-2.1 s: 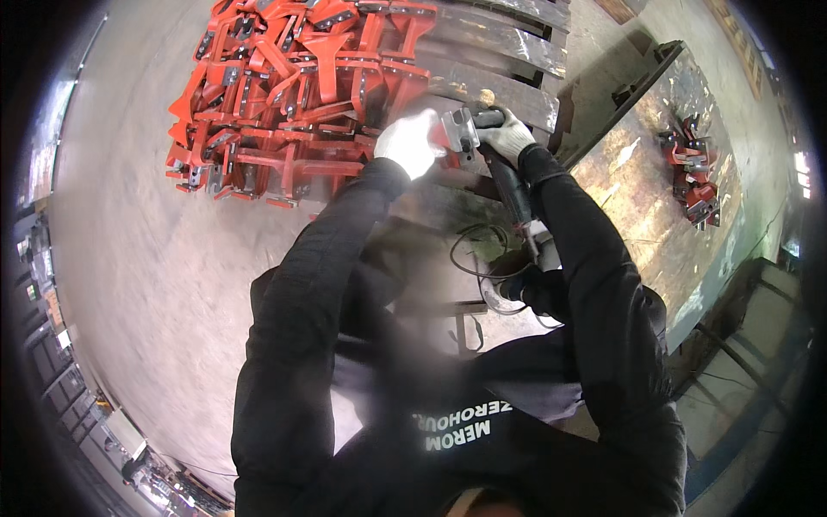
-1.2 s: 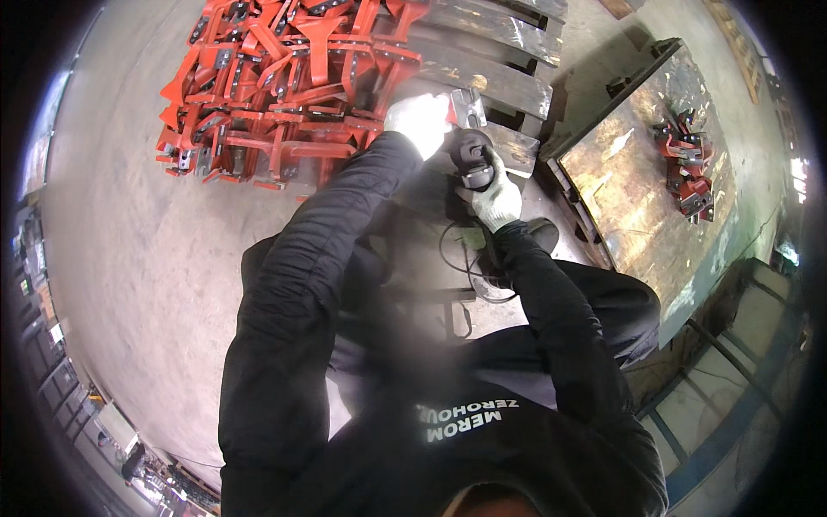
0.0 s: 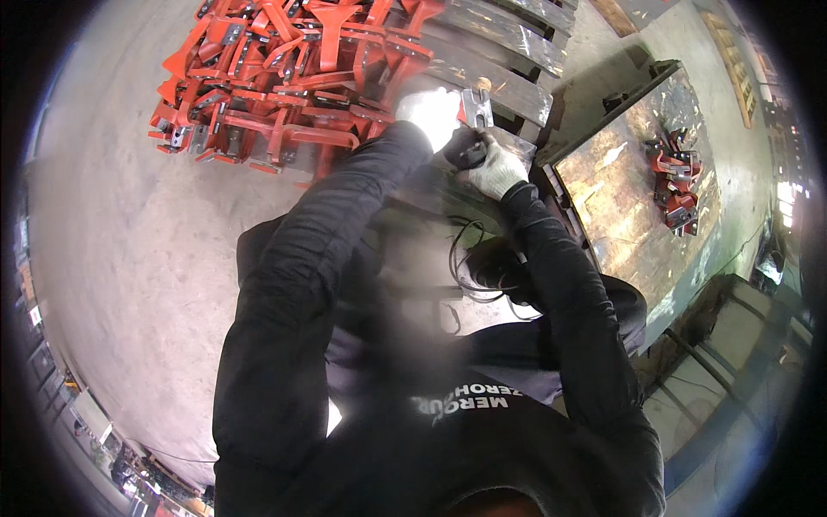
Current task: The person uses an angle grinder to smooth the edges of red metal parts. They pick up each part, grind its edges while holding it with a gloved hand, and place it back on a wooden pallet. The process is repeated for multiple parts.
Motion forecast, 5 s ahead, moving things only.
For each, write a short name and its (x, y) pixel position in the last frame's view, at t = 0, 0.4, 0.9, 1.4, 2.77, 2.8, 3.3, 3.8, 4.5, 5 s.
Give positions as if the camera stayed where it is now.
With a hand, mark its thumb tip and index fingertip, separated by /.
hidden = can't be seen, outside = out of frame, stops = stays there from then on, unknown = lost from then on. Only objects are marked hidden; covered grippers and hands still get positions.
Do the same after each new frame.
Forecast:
black corded angle grinder: (473, 153) (488, 156) (488, 138) (477, 131) (584, 180) (590, 185) (692, 201) (680, 222) (634, 189) (622, 175)
red metal bracket: (465, 110) (466, 110) (465, 110) (463, 111) (447, 117) (450, 120) (484, 136) hidden hidden hidden
red metal bracket: (323, 138) (323, 138) (323, 138) (323, 138) (323, 138) (323, 138) (323, 138) (323, 138) (314, 148) (305, 145)
left hand: (453, 119)/(449, 101) (454, 121)/(450, 100) (451, 124)/(448, 98) (450, 122)/(447, 103) (448, 129)/(441, 100) (447, 126)/(439, 95) (513, 112)/(499, 91) (643, 170)/(637, 145) (317, 139)/(322, 127) (302, 140)/(313, 129)
right hand: (459, 180)/(477, 136) (471, 174)/(496, 137) (470, 154)/(496, 117) (463, 136)/(486, 101) (588, 153)/(603, 132) (599, 150)/(613, 128) (727, 195)/(718, 172) (730, 221)/(720, 190) (688, 147)/(668, 127) (670, 136)/(646, 121)

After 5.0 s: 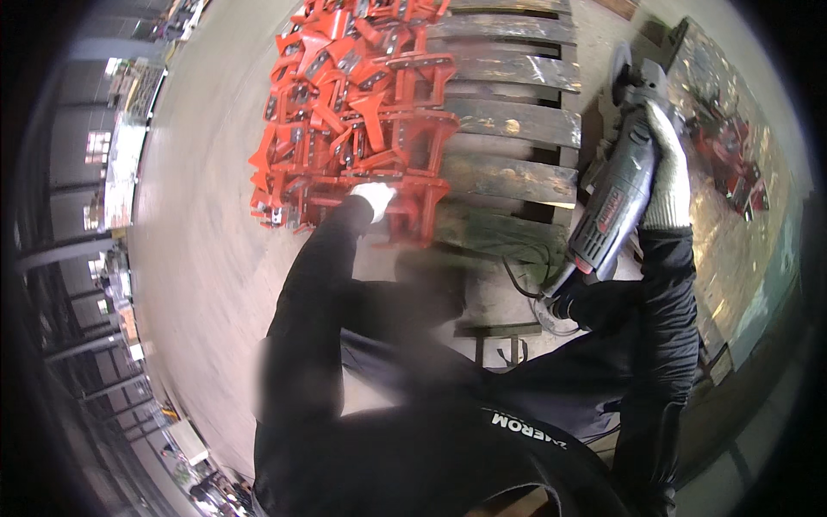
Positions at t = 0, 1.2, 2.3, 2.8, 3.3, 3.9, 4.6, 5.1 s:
black corded angle grinder: (622, 174) (562, 207) (550, 208) (548, 207) (549, 206) (550, 205) (553, 213) (559, 219)
red metal bracket: (380, 211) (449, 146) (440, 131) (447, 134) (450, 139) (455, 146) (445, 137) (440, 129)
left hand: (379, 207)/(387, 196) (439, 170)/(435, 142) (437, 150)/(421, 121) (439, 154)/(426, 127) (439, 159)/(434, 131) (442, 165)/(435, 133) (427, 158)/(423, 132) (441, 150)/(417, 121)
right hand: (651, 110)/(630, 106) (552, 158)/(543, 152) (518, 190)/(544, 134) (516, 189)/(542, 136) (520, 186)/(544, 131) (522, 187)/(546, 131) (521, 194)/(541, 141) (541, 175)/(542, 156)

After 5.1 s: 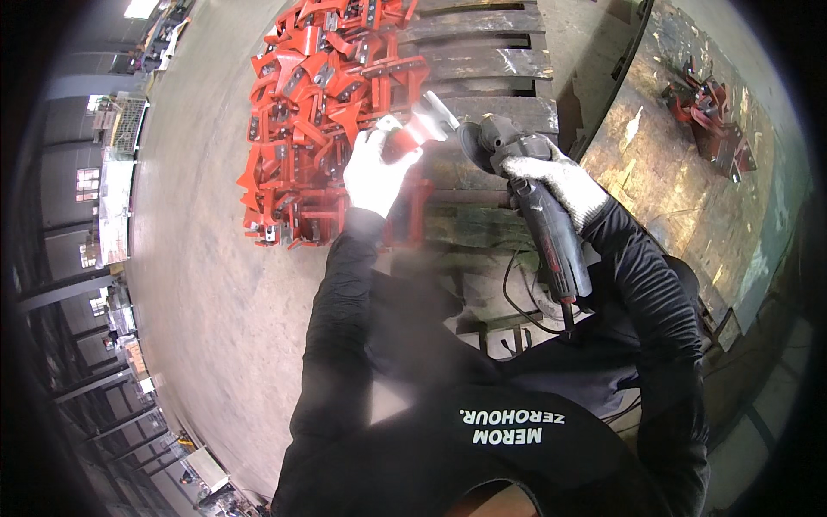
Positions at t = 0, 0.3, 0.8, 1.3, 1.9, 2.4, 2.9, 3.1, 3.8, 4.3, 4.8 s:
black corded angle grinder: (538, 203) (539, 186) (525, 172) (535, 182) (494, 141) (490, 142) (499, 142) (491, 138) (510, 147) (487, 169) (507, 162)
red metal bracket: (411, 132) (413, 150) (444, 176) (433, 157) (469, 172) (465, 176) (452, 162) (454, 161) (437, 160) (404, 154) (405, 156)
left hand: (416, 152)/(389, 128) (408, 148)/(385, 129) (436, 180)/(436, 166) (406, 165)/(420, 153) (441, 160)/(462, 154) (435, 165)/(457, 159) (429, 164)/(450, 153) (417, 160)/(437, 148) (411, 160)/(429, 155) (390, 150)/(395, 151) (389, 147)/(393, 145)
right hand: (513, 161)/(514, 144) (514, 149)/(522, 122) (494, 141)/(523, 98) (504, 149)/(529, 112) (497, 176)/(490, 118) (493, 171)/(489, 115) (503, 173)/(501, 120) (498, 170)/(492, 117) (507, 170)/(507, 113) (476, 198)/(484, 125) (486, 186)/(501, 117)

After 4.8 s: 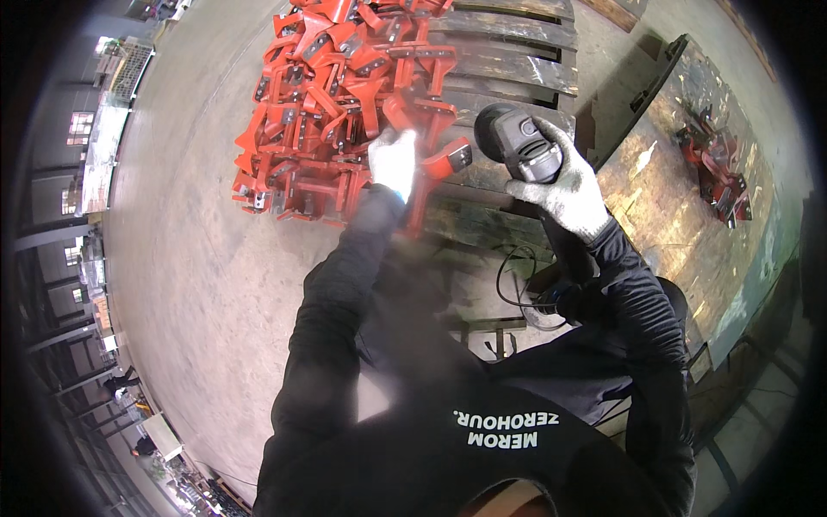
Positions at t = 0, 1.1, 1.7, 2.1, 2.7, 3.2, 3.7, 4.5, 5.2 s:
black corded angle grinder: (536, 168) (531, 158) (511, 154) (516, 164) (531, 170) (548, 163) (574, 193) (511, 158) (536, 224)
red metal bracket: (424, 142) (444, 132) (441, 137) (439, 134) (428, 127) (438, 137) (486, 142) (473, 157) (480, 158)
left hand: (410, 130)/(414, 129) (414, 130)/(431, 126) (432, 129)/(452, 133) (418, 133)/(436, 131) (402, 126)/(421, 126) (410, 123)/(434, 122) (483, 163)/(459, 136) (463, 170)/(452, 149) (465, 166)/(458, 150)
right hand: (513, 187)/(537, 124) (506, 178)/(536, 115) (482, 180)/(511, 118) (491, 191)/(518, 126) (509, 194)/(534, 130) (521, 178)/(549, 118) (551, 170)/(582, 142) (486, 145)/(500, 122) (514, 203)/(536, 178)

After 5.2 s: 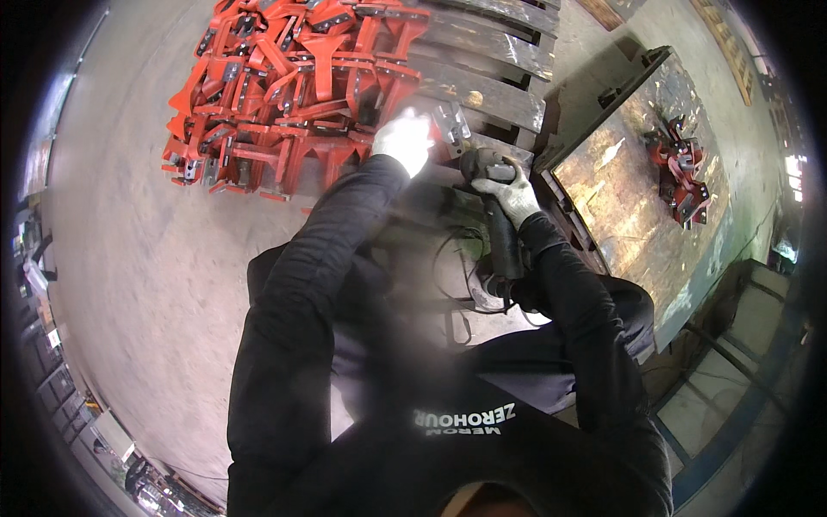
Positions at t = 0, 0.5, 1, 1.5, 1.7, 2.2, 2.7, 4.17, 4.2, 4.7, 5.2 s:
black corded angle grinder: (496, 207) (474, 177) (484, 152) (468, 149) (475, 163) (484, 163) (472, 150) (485, 151) (477, 162) (591, 172) (706, 200)
red metal bracket: (445, 132) (455, 122) (455, 121) (454, 122) (459, 119) (458, 120) (455, 122) (458, 121) (454, 122) (434, 130) (504, 145)
left hand: (427, 140)/(421, 121) (435, 128)/(432, 116) (437, 130)/(436, 116) (437, 132)/(436, 116) (442, 130)/(440, 116) (438, 126)/(438, 118) (436, 134)/(436, 115) (437, 132)/(437, 116) (436, 132)/(436, 116) (422, 139)/(412, 105) (528, 126)/(521, 96)
right hand: (476, 183)/(499, 159) (462, 192)/(481, 158) (465, 168)/(493, 129) (453, 151)/(448, 132) (466, 182)/(475, 147) (469, 182)/(490, 140) (464, 165)/(480, 122) (473, 173)/(488, 132) (474, 175)/(485, 134) (607, 124)/(622, 114) (740, 202)/(732, 181)

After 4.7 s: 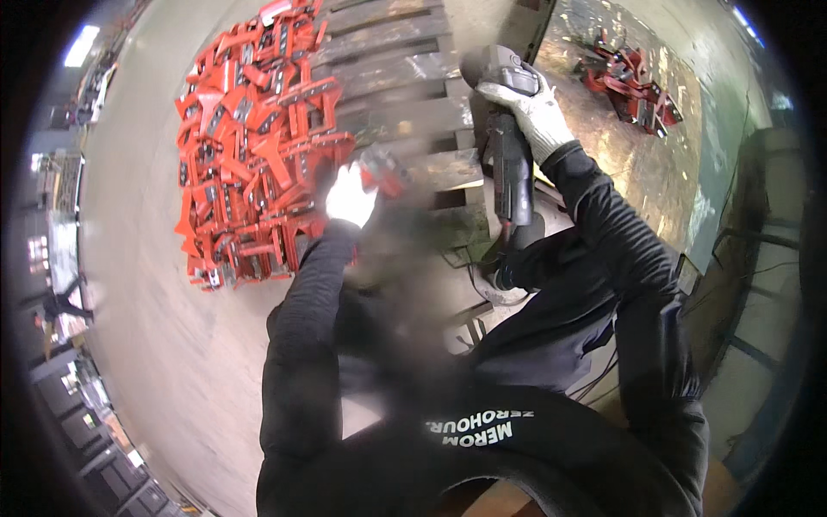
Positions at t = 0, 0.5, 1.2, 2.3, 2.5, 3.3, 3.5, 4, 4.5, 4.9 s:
black corded angle grinder: (509, 140) (614, 94) (620, 120) (505, 125) (509, 118) (531, 121) (542, 127) (509, 130) (457, 188) (449, 192)
red metal bracket: (380, 173) (433, 158) hidden hidden hidden hidden hidden hidden hidden hidden
red metal bracket: (342, 216) (342, 216) (342, 216) (342, 216) (342, 216) (372, 219) (388, 209) (371, 208) (336, 166) (336, 169)
left hand: (373, 185)/(353, 162) (444, 131)/(427, 109) (407, 175)/(394, 165) (364, 254)/(343, 271) (362, 259)/(344, 274) (410, 193)/(378, 170) (417, 203)/(372, 165) (379, 211)/(365, 204) (349, 189)/(319, 166) (332, 190)/(314, 170)
right hand: (488, 92)/(514, 70) (653, 68)/(640, 55) (664, 79)/(645, 63) (513, 51)/(501, 52) (526, 46)/(515, 47) (563, 50)/(551, 42) (570, 57)/(557, 49) (506, 69)/(512, 62) (424, 145)/(423, 133) (423, 149)/(417, 155)

